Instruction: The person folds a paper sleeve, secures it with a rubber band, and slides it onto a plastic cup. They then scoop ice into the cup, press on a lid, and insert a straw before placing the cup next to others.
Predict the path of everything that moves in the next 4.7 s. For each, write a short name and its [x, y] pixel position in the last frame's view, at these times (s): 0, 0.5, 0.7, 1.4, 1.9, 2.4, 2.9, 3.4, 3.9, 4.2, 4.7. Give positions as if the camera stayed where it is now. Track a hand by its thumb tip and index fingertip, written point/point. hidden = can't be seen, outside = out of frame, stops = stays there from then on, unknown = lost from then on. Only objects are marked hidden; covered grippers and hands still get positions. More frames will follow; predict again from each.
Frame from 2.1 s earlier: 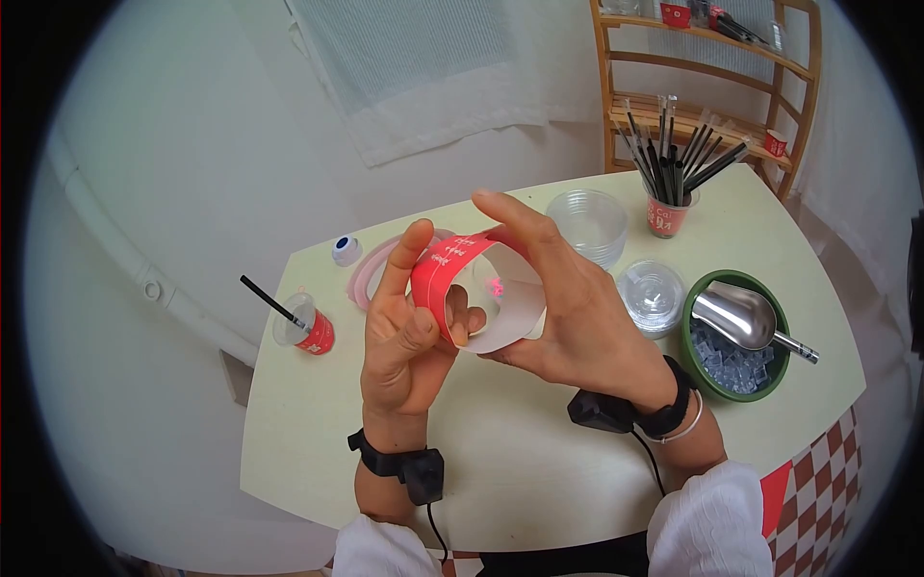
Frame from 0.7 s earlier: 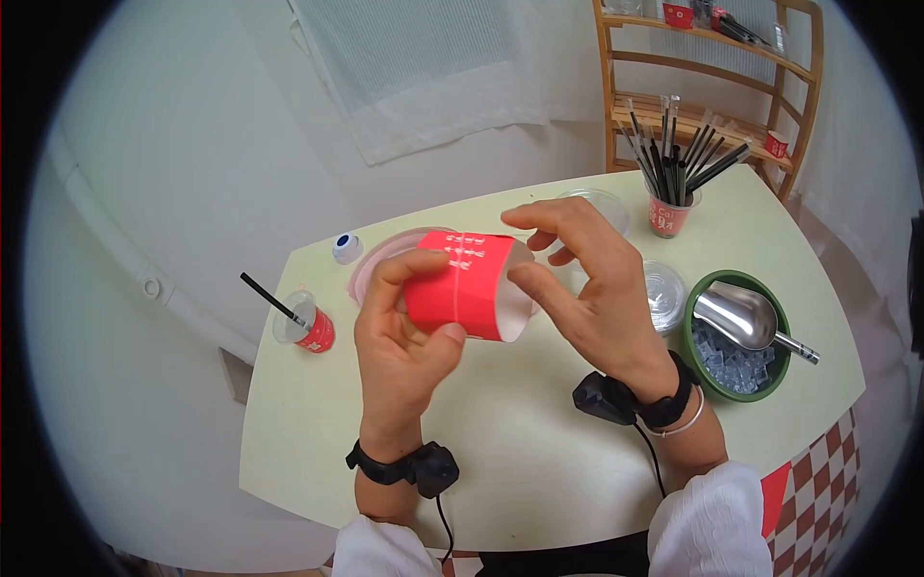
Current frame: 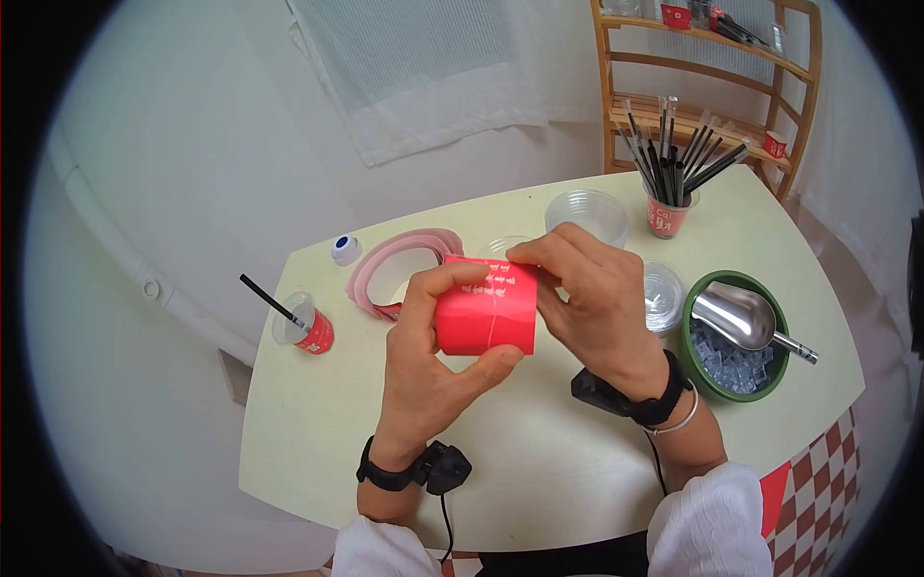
red paper cup sleeve: [487, 306] [494, 299] [496, 305] [422, 285] [443, 289] [456, 287] [431, 297] [431, 315] [417, 335] [418, 337] [427, 327]
clear plastic cup: [586, 215] [586, 215] [586, 215] [586, 215] [581, 227] [579, 132] [486, 241] [474, 300] [445, 326] [449, 331] [454, 322]
left hand: [500, 333]/[478, 274] [526, 341]/[467, 245] [504, 330]/[460, 248] [430, 346]/[382, 226] [463, 351]/[404, 234] [476, 349]/[410, 232] [462, 346]/[396, 228] [450, 368]/[395, 235] [334, 295]/[391, 240] [347, 293]/[409, 245] [354, 290]/[415, 253]
right hand: [526, 274]/[522, 260] [538, 271]/[531, 259] [540, 274]/[529, 263] [505, 308]/[504, 263] [601, 247]/[599, 243] [654, 190]/[663, 179] [593, 308]/[594, 246] [595, 458]/[522, 168] [501, 421]/[464, 230] [490, 431]/[454, 244] [477, 380]/[464, 228]

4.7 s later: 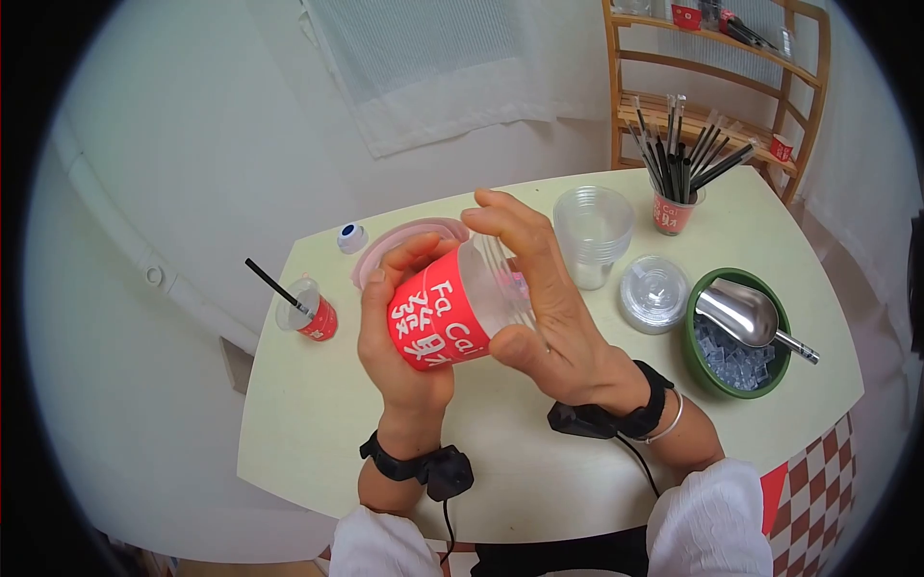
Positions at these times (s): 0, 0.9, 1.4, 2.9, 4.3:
red paper cup sleeve: [437, 310] [618, 410] stops
clear plastic cup: [469, 300] [634, 381] stops
metal ice scoop: [741, 312] [736, 310] [749, 315] [784, 340] [784, 335]
left hand: [366, 271]/[427, 237] [595, 411]/[653, 350] [601, 419]/[640, 350] [606, 411]/[637, 358] [609, 411]/[635, 358]
right hand: [491, 358]/[480, 210] [771, 338]/[771, 323] [792, 344]/[784, 305] [826, 309]/[805, 293] [825, 311]/[821, 301]

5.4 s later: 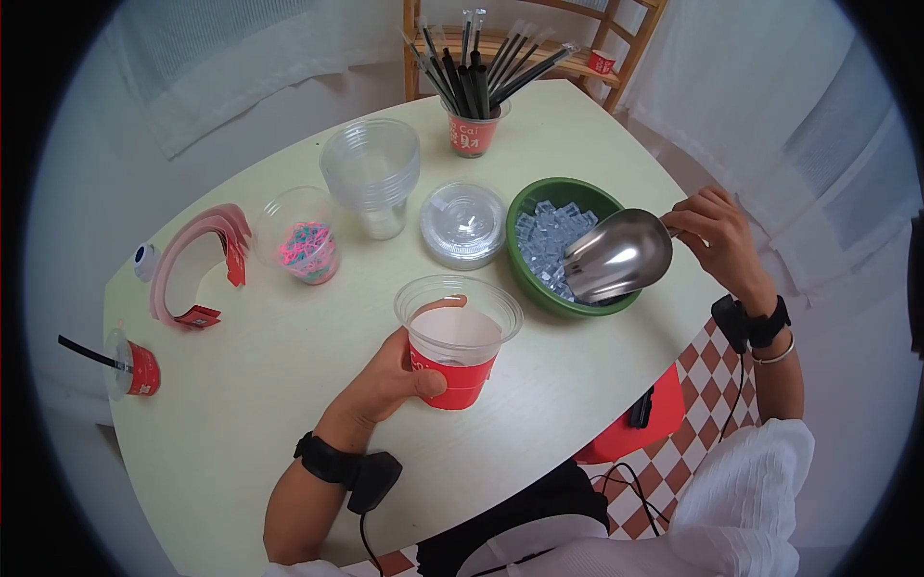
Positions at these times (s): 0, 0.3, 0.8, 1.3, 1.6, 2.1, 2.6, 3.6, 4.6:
red paper cup sleeve: [452, 374] [454, 373] [453, 372] [449, 359] [447, 352] [444, 340] [467, 321] [471, 316] [473, 325]
clear plastic cup: [456, 336] [457, 336] [455, 335] [449, 321] [447, 316] [460, 309] [484, 299] [488, 296] [491, 305]
metal ice scoop: [621, 255] [612, 261] [607, 260] [592, 232] [582, 219] [586, 225] [586, 229] stops
left hand: [446, 385]/[461, 305] [444, 383]/[459, 303] [445, 382]/[461, 304] [460, 378]/[441, 286] [464, 372]/[432, 283] [484, 362]/[429, 273] [496, 347]/[448, 257] [496, 341]/[452, 255] [498, 353]/[458, 266]
right hand: [678, 236]/[668, 222] [672, 253]/[662, 237] [669, 256]/[663, 242] [653, 229]/[645, 215] [644, 201]/[628, 188] [646, 215]/[631, 199] [645, 221]/[627, 201] stops

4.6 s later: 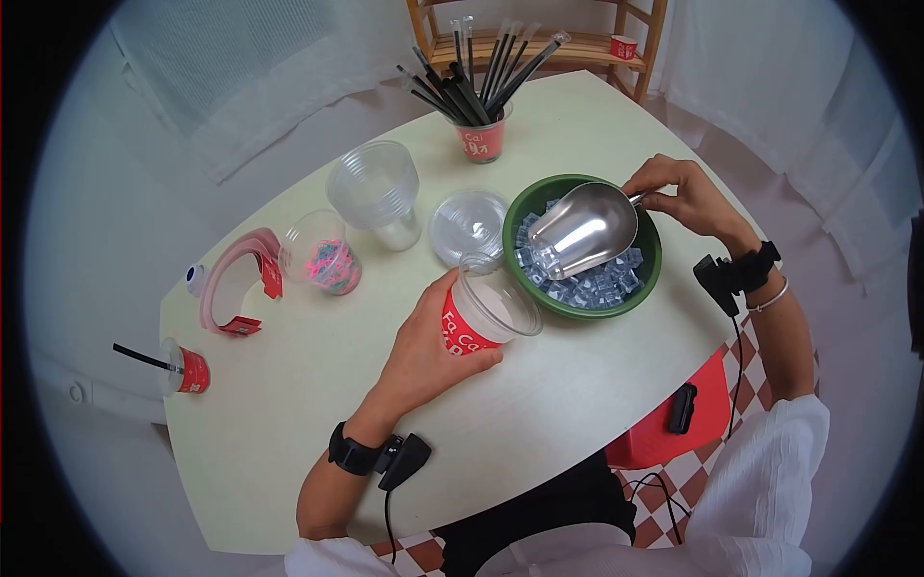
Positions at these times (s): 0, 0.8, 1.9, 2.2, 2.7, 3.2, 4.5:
metal ice scoop: [586, 229] [592, 229] [570, 260] [609, 192] [616, 198] [619, 195] [606, 221]
right hand: [648, 208]/[624, 192] [651, 215]/[633, 203] [650, 229]/[622, 214] [681, 170]/[666, 160] [664, 201]/[654, 188] [674, 165]/[658, 162] [665, 200]/[643, 190]

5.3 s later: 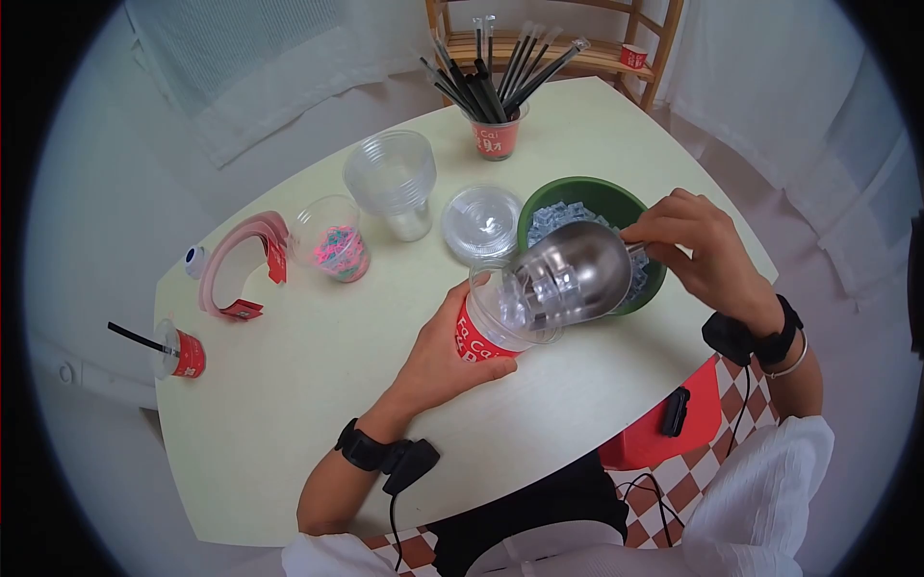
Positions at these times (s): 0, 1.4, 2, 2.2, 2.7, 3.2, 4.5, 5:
red paper cup sleeve: [484, 335] [401, 373] [400, 363] [396, 361] [398, 368] [388, 383] [407, 382] [407, 383]
clear plastic cup: [502, 313] [394, 352] [404, 352] [398, 348] [404, 351] [396, 365] [412, 373] [413, 373]
metal ice scoop: [573, 274] [553, 247] stops
clear plastic lid: [482, 222] [482, 222] [468, 217] [492, 205] [442, 282] [387, 349] [350, 383] [356, 375]
scoopful of ice cubes: [536, 293] [389, 369] [389, 369] [385, 367] [389, 368] hidden hidden hidden
left hand: [513, 366]/[481, 277] [413, 420]/[395, 314] [421, 418]/[392, 315] [418, 413]/[387, 313] [416, 418]/[397, 313] [412, 422]/[374, 304] [416, 421]/[406, 345] [419, 416]/[404, 346]
right hand: [653, 250]/[635, 237] [516, 186]/[507, 178] [499, 170]/[491, 161] [502, 151]/[501, 149] [454, 245]/[440, 243] [425, 383]/[385, 381] [369, 442]/[354, 331] [384, 442]/[347, 343]

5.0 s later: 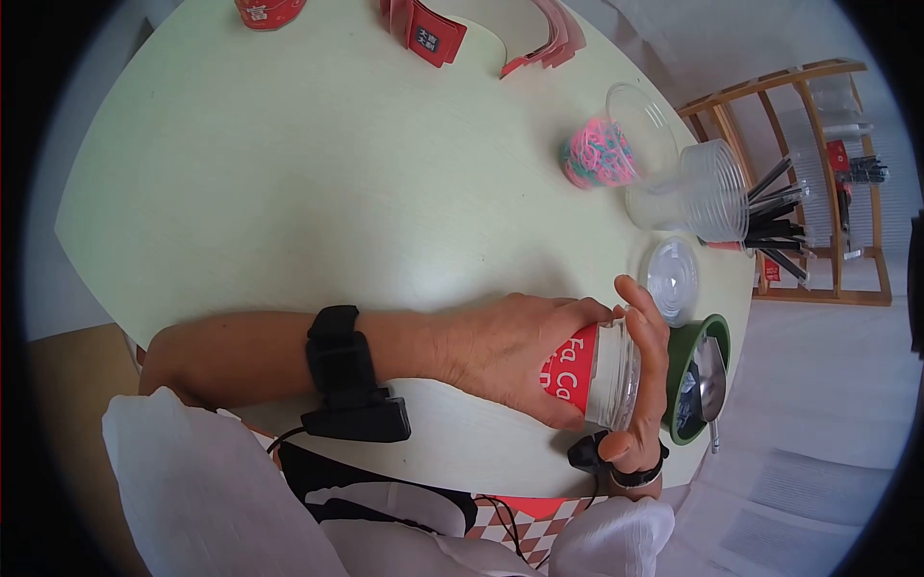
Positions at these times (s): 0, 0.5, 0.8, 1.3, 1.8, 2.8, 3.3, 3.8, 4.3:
red paper cup sleeve: [569, 369] [564, 369] [559, 375] [561, 373] [558, 377] [557, 387] [556, 377] [526, 411] [552, 376]
clear plastic cup: [592, 372] [593, 372] [591, 372] [591, 368] [588, 376] [586, 382] [577, 377] [563, 408] [591, 378]
clear plastic lid: [628, 374] [636, 376] [635, 374] [635, 369] [629, 382] [621, 400] [603, 395] [587, 428] [615, 383]
left hand: [565, 421]/[591, 328] [584, 432]/[586, 327] [597, 427]/[582, 344] [597, 420]/[575, 344] [598, 426]/[577, 347] [585, 439]/[589, 344] [567, 432]/[590, 334] [554, 478]/[595, 383] [560, 449]/[628, 335]
right hand: [603, 476]/[624, 309] [594, 483]/[628, 319] [621, 485]/[626, 317] [641, 461]/[622, 278] [591, 461]/[610, 308] [615, 488]/[627, 286] [590, 449]/[608, 300] [546, 469]/[563, 356] [754, 258]/[754, 246]

